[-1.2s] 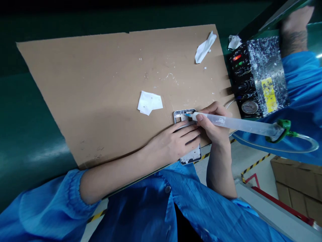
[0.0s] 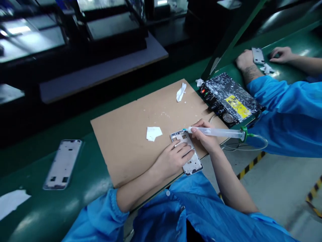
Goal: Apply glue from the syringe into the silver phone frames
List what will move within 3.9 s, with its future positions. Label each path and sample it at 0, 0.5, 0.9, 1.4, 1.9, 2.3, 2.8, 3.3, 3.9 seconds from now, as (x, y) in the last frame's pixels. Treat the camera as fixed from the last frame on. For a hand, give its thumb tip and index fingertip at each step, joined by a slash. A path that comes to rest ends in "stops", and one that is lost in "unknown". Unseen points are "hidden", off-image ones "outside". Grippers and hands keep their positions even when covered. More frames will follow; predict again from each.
translucent glue syringe with green cap: (217, 132) (220, 131) (220, 132) (215, 131) (221, 130) (220, 128) (209, 124) stops
silver phone frame: (187, 153) (148, 96) (145, 83) stops
silver phone frame: (63, 164) (63, 164) (63, 164) (68, 162) (172, 147) (183, 145) (189, 147) stops
left hand: (185, 156)/(192, 152) (142, 108)/(148, 97) (119, 118)/(119, 111) (72, 162)/(42, 156) (173, 150)/(191, 137) (184, 155)/(193, 145) (191, 158)/(196, 147) stops
right hand: (189, 128)/(193, 130) (199, 121)/(198, 126) (198, 123)/(198, 125) (202, 125)/(204, 128) (202, 120)/(203, 123) (199, 122)/(202, 125) (176, 127)/(183, 129) (180, 127)/(187, 129) (179, 128)/(186, 129)

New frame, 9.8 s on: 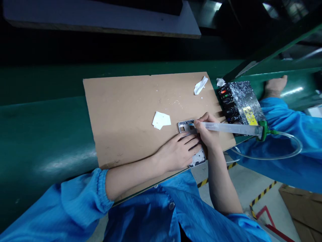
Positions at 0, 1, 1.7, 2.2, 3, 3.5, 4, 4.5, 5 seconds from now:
translucent glue syringe with green cap: (229, 128) (229, 128) (234, 129) (226, 128) (227, 129) (226, 129) (226, 129) (225, 130) (219, 129)
right hand: (195, 121)/(200, 126) (195, 122)/(200, 125) (194, 123)/(200, 127) (192, 122)/(197, 127) (192, 122)/(198, 127) (191, 122)/(197, 127) (190, 122)/(197, 127) (190, 122)/(196, 127) (188, 122)/(193, 127)

